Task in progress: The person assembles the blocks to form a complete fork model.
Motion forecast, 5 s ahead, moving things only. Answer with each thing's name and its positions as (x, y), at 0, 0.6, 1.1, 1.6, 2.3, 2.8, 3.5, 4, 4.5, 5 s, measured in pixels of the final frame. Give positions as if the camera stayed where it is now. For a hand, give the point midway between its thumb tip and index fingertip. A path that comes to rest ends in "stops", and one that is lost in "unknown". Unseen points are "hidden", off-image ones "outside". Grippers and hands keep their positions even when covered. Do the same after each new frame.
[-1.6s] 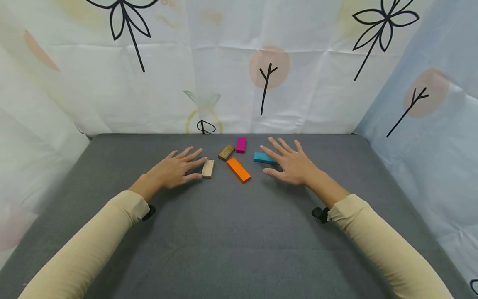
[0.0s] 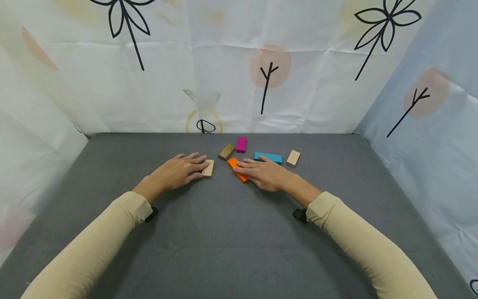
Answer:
short pale wooden block: (208, 169) (212, 176) (227, 188) (234, 194) (248, 203) (251, 204) (256, 205) stops
long orange block: (239, 170) (245, 173) (249, 174) (250, 173) (251, 174) (252, 177) (254, 180) stops
left hand: (204, 170) (209, 178) (225, 191) (232, 198) (244, 211) unknown
right hand: (240, 174) (245, 177) (248, 179) (249, 179) (250, 179) (252, 182) (254, 186) (254, 186) (256, 188) (255, 190)

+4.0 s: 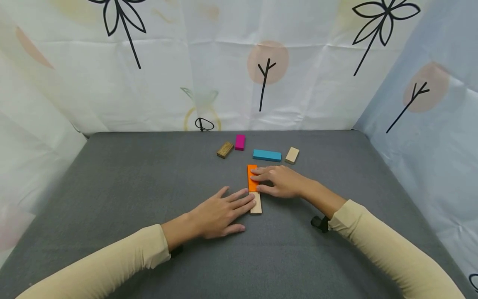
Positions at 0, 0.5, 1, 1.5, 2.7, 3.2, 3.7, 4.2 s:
right hand: (253, 184) (254, 186) (254, 188) (255, 187) (265, 166) unknown

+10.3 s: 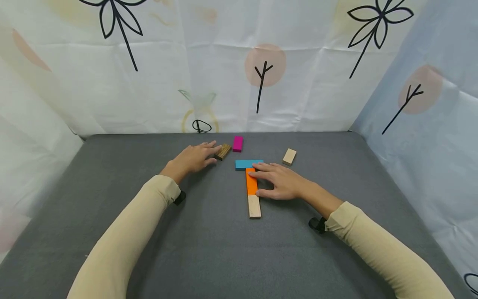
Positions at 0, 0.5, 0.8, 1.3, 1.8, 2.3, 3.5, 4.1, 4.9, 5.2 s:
short brown wooden block: (223, 152) (223, 151) (224, 155) (225, 157) (227, 156) (230, 156) (231, 154) (236, 153) stops
left hand: (218, 155) (217, 155) (218, 159) (219, 161) (223, 161) (225, 160) (228, 156) (234, 157) stops

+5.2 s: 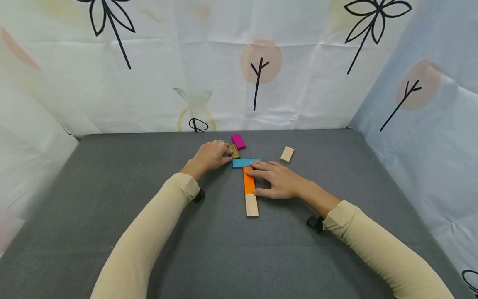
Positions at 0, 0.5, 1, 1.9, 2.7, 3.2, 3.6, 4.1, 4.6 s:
short magenta block: (238, 142) (238, 142) (239, 141) (247, 149) stops
left hand: (231, 156) (233, 144) (238, 145) (244, 151) (244, 155) (244, 155) (244, 157) (242, 171) (244, 176)

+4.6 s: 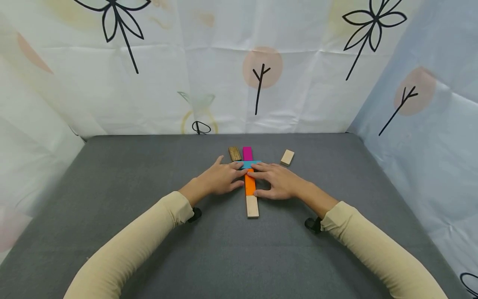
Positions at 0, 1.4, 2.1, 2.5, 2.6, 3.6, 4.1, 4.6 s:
short pale wooden block: (288, 157) (286, 158) (277, 154) (272, 153) (270, 153) (262, 154) stops
right hand: (250, 183) (289, 160) (279, 156) (272, 155) (271, 155) (265, 158) unknown

